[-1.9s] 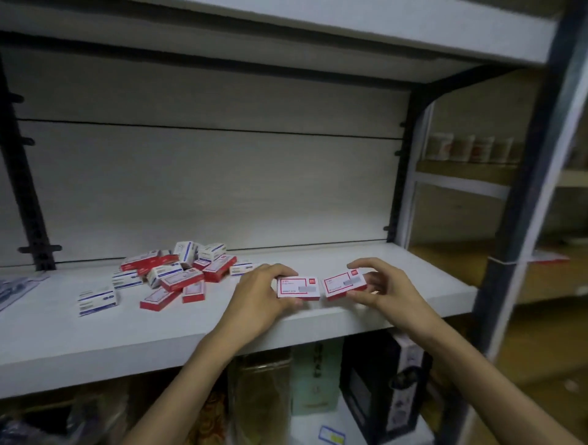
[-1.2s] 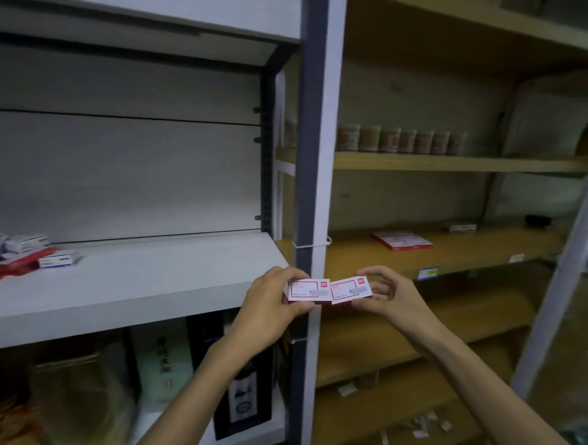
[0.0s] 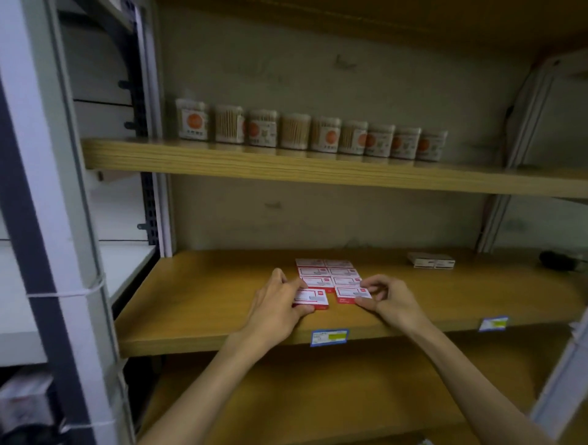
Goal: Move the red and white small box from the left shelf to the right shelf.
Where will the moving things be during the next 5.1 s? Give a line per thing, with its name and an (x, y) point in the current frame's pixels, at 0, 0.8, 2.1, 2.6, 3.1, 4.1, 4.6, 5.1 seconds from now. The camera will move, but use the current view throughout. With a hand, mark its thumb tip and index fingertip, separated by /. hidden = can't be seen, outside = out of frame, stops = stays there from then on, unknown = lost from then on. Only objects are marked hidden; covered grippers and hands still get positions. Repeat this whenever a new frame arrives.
left hand: (316, 303)/(307, 280) (306, 308)/(299, 285) outside outside outside outside outside outside
right hand: (355, 299)/(359, 285) (332, 314)/(329, 300) outside outside outside outside outside outside

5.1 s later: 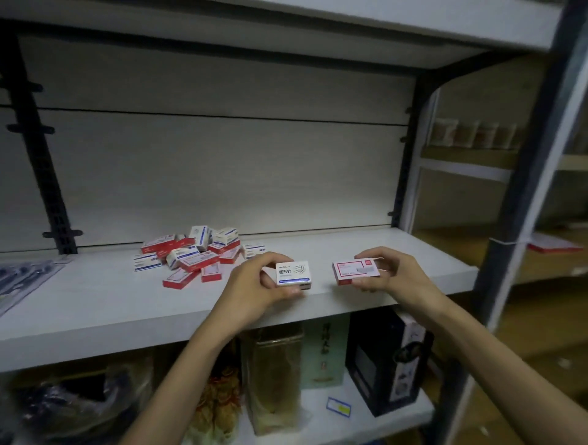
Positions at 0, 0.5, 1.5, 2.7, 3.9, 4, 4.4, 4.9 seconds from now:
white and blue small box: (293, 274) (524, 300) outside outside outside outside hidden hidden
red and white small box: (356, 270) (550, 298) outside (580, 251) (580, 251) (580, 251) (580, 251) hidden
left hand: (299, 289)/(295, 262) (515, 314)/(511, 288) (585, 255)/(570, 241) outside/(578, 224) outside/(584, 235) outside/(582, 239) (565, 274)/(542, 260) (438, 279)/(416, 267)
right hand: (355, 283)/(355, 261) (563, 319)/(547, 288) outside outside outside outside (563, 269)/(554, 266) (448, 273)/(437, 269)

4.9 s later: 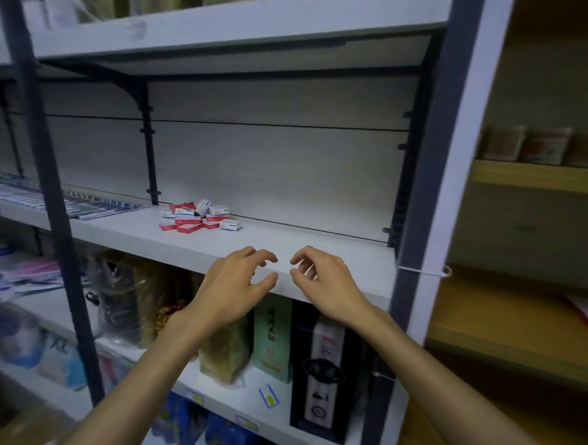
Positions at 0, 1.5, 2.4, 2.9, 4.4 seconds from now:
red and white small box: hidden (176, 218) (201, 220) (270, 256) outside
white and blue small box: (230, 225) (228, 224) (228, 231) (315, 270) outside
left hand: (280, 269)/(278, 257) (180, 221)/(177, 216) (203, 232)/(212, 217) (273, 277)/(282, 253) outside
right hand: (293, 267)/(290, 263) (223, 230)/(231, 217) (220, 237)/(231, 225) (306, 285)/(320, 261) outside

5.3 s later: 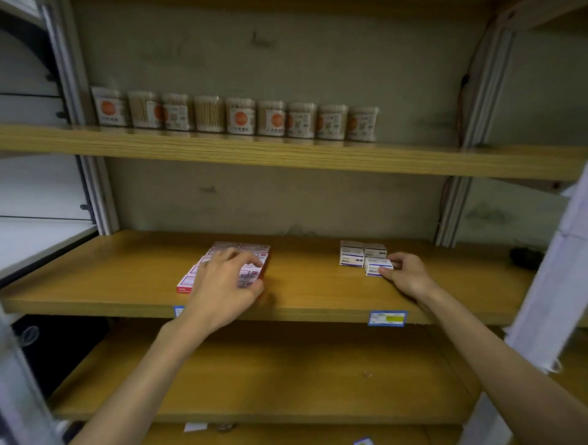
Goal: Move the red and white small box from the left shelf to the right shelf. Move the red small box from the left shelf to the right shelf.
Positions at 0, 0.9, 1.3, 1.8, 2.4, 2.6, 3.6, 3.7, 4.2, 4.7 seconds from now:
left hand: (262, 279)/(261, 265) (202, 285)/(202, 268) (16, 314)/(28, 293) outside outside outside outside outside outside outside
right hand: (378, 269)/(385, 257) (265, 271)/(258, 264) (83, 298)/(67, 296) outside outside outside outside outside outside outside

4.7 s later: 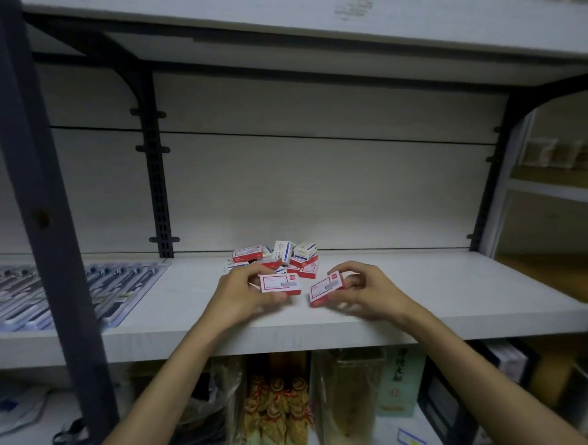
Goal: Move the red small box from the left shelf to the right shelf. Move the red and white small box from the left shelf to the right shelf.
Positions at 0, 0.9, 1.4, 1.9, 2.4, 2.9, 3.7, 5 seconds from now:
red and white small box: (280, 284) outside outside outside outside outside stops
red and white small box: (326, 288) outside outside outside outside outside outside outside
left hand: (288, 295)/(279, 275) outside outside outside outside outside outside (451, 332)/(424, 315)
right hand: (328, 298)/(328, 278) outside outside outside outside outside outside (483, 301)/(471, 298)

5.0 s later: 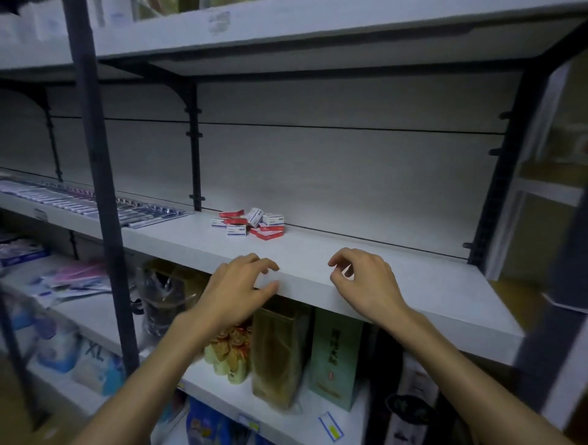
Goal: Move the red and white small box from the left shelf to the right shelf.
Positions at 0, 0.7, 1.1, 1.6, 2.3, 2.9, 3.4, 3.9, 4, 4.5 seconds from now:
red and white small box: (236, 221) (236, 221) (223, 224) (206, 230) (201, 229) (265, 245) (448, 341) outside outside outside
white and blue small box: (236, 229) (236, 229) (236, 229) (234, 231) (234, 234) (295, 255) (537, 386) outside outside outside
left hand: (280, 278)/(280, 266) (221, 223)/(232, 208) (218, 231)/(215, 223) (202, 233)/(207, 222) (197, 233)/(203, 222) (257, 249)/(265, 236) (436, 346)/(441, 319) outside outside outside
right hand: (335, 270)/(328, 266) (270, 236)/(268, 230) (254, 231)/(254, 227) (227, 233)/(237, 220) (224, 239)/(234, 228) (283, 260)/(299, 245) (541, 420)/(545, 367) outside outside outside

